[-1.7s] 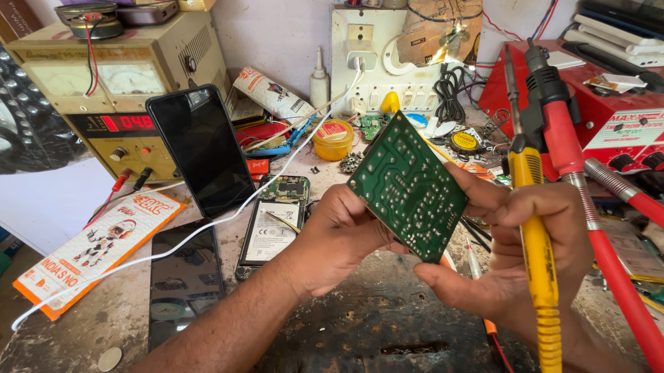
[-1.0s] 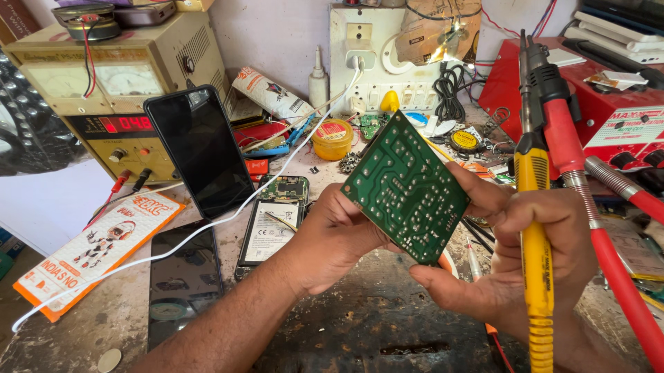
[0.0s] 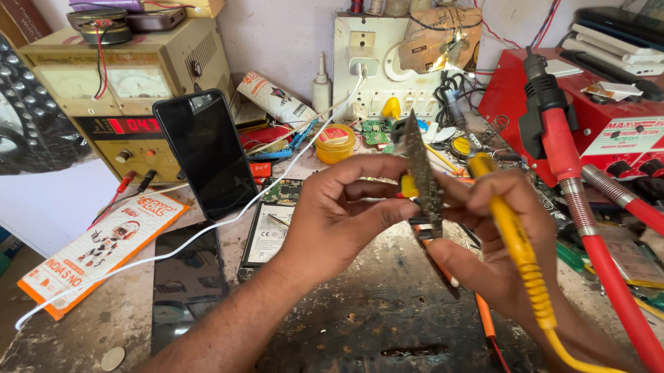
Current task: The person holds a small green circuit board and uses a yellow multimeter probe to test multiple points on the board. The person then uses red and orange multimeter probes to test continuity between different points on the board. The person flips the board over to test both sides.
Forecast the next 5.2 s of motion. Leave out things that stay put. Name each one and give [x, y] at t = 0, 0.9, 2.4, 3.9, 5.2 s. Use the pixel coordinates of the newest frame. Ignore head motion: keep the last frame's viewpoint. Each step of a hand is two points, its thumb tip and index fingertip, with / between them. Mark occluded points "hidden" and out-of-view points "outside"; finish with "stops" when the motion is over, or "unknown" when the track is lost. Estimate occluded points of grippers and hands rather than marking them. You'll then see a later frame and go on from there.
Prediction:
green and brown circuit board: [422, 176] [420, 177] [386, 195] [434, 190] [395, 194]
yellow soldering iron: [494, 197] [481, 207] [609, 80] [567, 102] [567, 102]
left hand: [407, 212]/[402, 168] [395, 211]/[404, 177] [392, 220]/[395, 179] [446, 228]/[428, 152] [420, 226]/[387, 159]
right hand: [440, 247]/[473, 202] [479, 220]/[457, 194] [588, 64]/[594, 74] [452, 189]/[453, 161] [438, 196]/[431, 166]

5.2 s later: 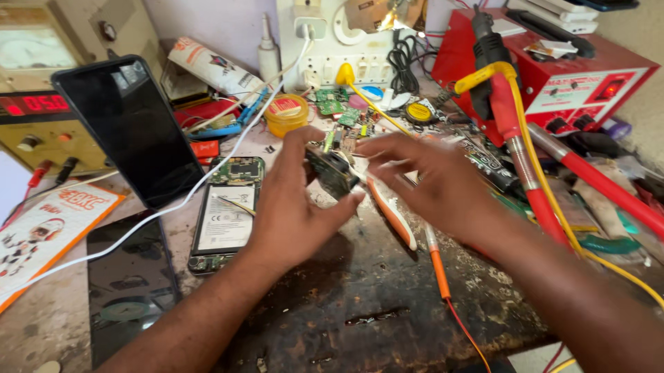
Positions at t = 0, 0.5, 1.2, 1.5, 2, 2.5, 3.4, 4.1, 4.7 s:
green and brown circuit board: [333, 171] [343, 182] [349, 180] [354, 182] [356, 183] [349, 182] [342, 193] [340, 198] [337, 189]
silver metal tweezers: hidden hidden [513, 141] [443, 237] [407, 263] [468, 258] [401, 183] [414, 169] [417, 108]
left hand: [357, 198]/[323, 139] [373, 204]/[328, 161] [381, 199]/[355, 171] [375, 202]/[356, 169] [366, 206]/[357, 167] [373, 208]/[343, 135] [333, 196]/[353, 146] [335, 196]/[363, 159] [341, 167]/[345, 146]
right hand: [369, 170]/[362, 143] [476, 206]/[475, 199] [466, 177]/[479, 139] [399, 224]/[407, 208] [369, 220]/[375, 216] [408, 194]/[395, 162] [351, 169]/[369, 159] [361, 168]/[386, 167] [384, 124]/[372, 118]

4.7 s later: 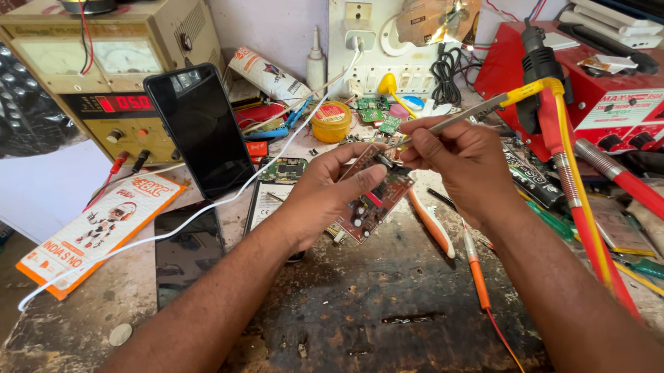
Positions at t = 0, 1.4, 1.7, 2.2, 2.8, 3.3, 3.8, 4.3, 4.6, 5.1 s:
green and brown circuit board: [370, 194] [363, 191] [358, 194] [353, 200] [358, 206] [356, 208] [353, 212] [341, 227] [353, 217] [379, 215]
silver metal tweezers: [451, 121] [440, 148] [429, 149] [424, 153] [415, 165] [418, 164] [414, 167] [377, 169] hidden hidden
left hand: [376, 173]/[380, 154] [357, 147]/[373, 145] [357, 149]/[373, 145] [365, 171]/[371, 148] [367, 184]/[366, 177] [369, 186]/[363, 178] [363, 193]/[362, 185] [355, 196]/[350, 190] [364, 179]/[356, 173] [386, 172]/[384, 162]
right hand: [419, 136]/[407, 129] [408, 147]/[417, 144] [407, 147]/[414, 143] [406, 155]/[406, 156] [385, 164]/[387, 167] [390, 163]/[389, 167] [387, 167]/[384, 170] [383, 198]/[387, 183] [378, 197]/[373, 176] [387, 183]/[389, 173]

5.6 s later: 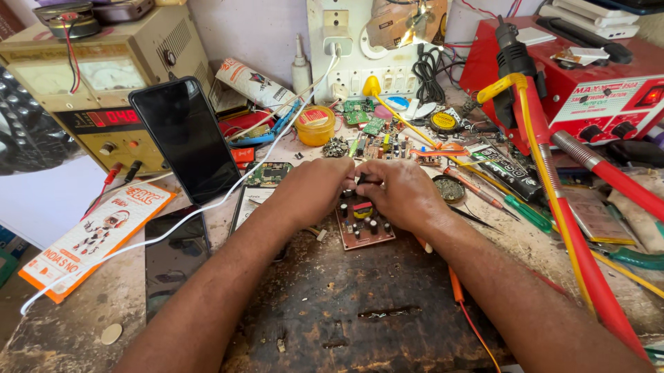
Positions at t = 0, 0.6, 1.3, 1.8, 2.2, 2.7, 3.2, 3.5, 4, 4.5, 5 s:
small blue electronic component: hidden hidden [366, 144] [375, 136] [376, 125] [379, 111] [381, 94] [384, 72] [389, 93] stops
left hand: [350, 177]/[351, 172] [367, 165]/[361, 160] [375, 122]/[375, 133] [376, 127]/[369, 137] [370, 128]/[364, 121] [367, 112]/[368, 137] [403, 76]/[400, 57] [411, 29]/[416, 31] [411, 60]/[415, 53] [412, 64]/[415, 57] [413, 52]/[416, 66]
right hand: [354, 190]/[355, 175] [356, 199]/[360, 184] [370, 142]/[367, 136] [380, 126]/[370, 156] [371, 143]/[374, 150] [367, 143]/[362, 137] [385, 82]/[384, 66] [369, 43]/[365, 26] [381, 65]/[393, 49] [381, 72]/[397, 54] [375, 71]/[374, 66]

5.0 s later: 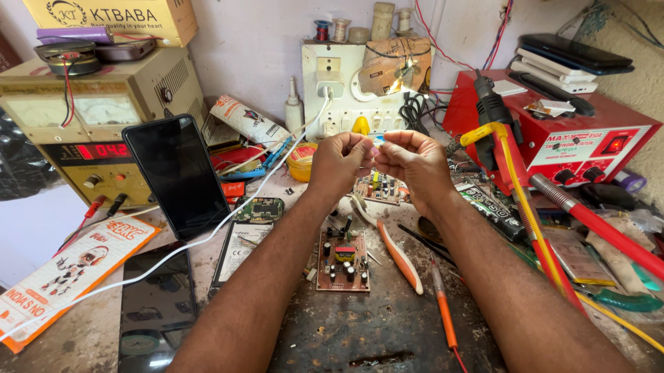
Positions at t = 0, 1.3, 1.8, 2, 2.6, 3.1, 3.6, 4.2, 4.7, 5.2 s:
green and brown circuit board: [343, 260] [343, 260] [343, 260] [343, 260] [343, 260] [348, 269] [328, 223] [324, 199] [322, 174] [302, 163]
small blue electronic component: [379, 139] [398, 124] hidden hidden hidden hidden hidden hidden hidden hidden
white and orange toothbrush: [391, 246] [391, 246] [391, 246] [391, 246] [391, 246] [391, 246] [400, 255] [361, 212] [363, 223] [370, 189]
left hand: [400, 103]/[402, 116] [413, 97]/[412, 85] [383, 131]/[378, 119] [347, 152]/[345, 163] [326, 236]/[323, 215] [328, 247]/[323, 228] [327, 196]/[328, 176] [311, 170]/[317, 152] [334, 161]/[312, 132] [344, 172]/[279, 112]
right hand: [365, 118]/[363, 113] [395, 86]/[388, 91] [351, 125]/[346, 139] [323, 155]/[319, 155] [375, 206]/[370, 196] [388, 218]/[391, 205] [380, 243]/[396, 228] [356, 206]/[358, 199] [358, 193]/[349, 204] [367, 182]/[363, 172]

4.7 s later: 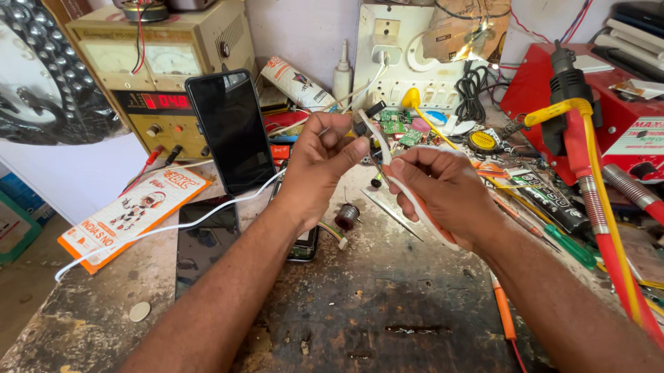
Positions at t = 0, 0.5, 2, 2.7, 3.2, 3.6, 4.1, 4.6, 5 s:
green and brown circuit board: [368, 140] [352, 128] [334, 101] [369, 102] [367, 108] [337, 100] [333, 85] [358, 107] [356, 110]
white and orange toothbrush: [405, 189] [415, 155] [377, 188] [380, 171] [386, 160] [377, 171] [378, 174] [389, 169] [379, 173]
left hand: [381, 128]/[361, 100] [389, 141]/[333, 76] [351, 112]/[322, 35] [363, 131]/[331, 49] [372, 139]/[342, 70] [350, 129]/[315, 61] [335, 123]/[301, 45] [353, 142]/[331, 66] [357, 140]/[329, 73]
right hand: [398, 164]/[388, 174] [409, 154]/[405, 144] [367, 183]/[359, 162] [377, 175]/[374, 150] [385, 165]/[388, 142] [379, 173]/[375, 152] [378, 181]/[371, 157] [388, 168]/[383, 144] [383, 180]/[376, 155]

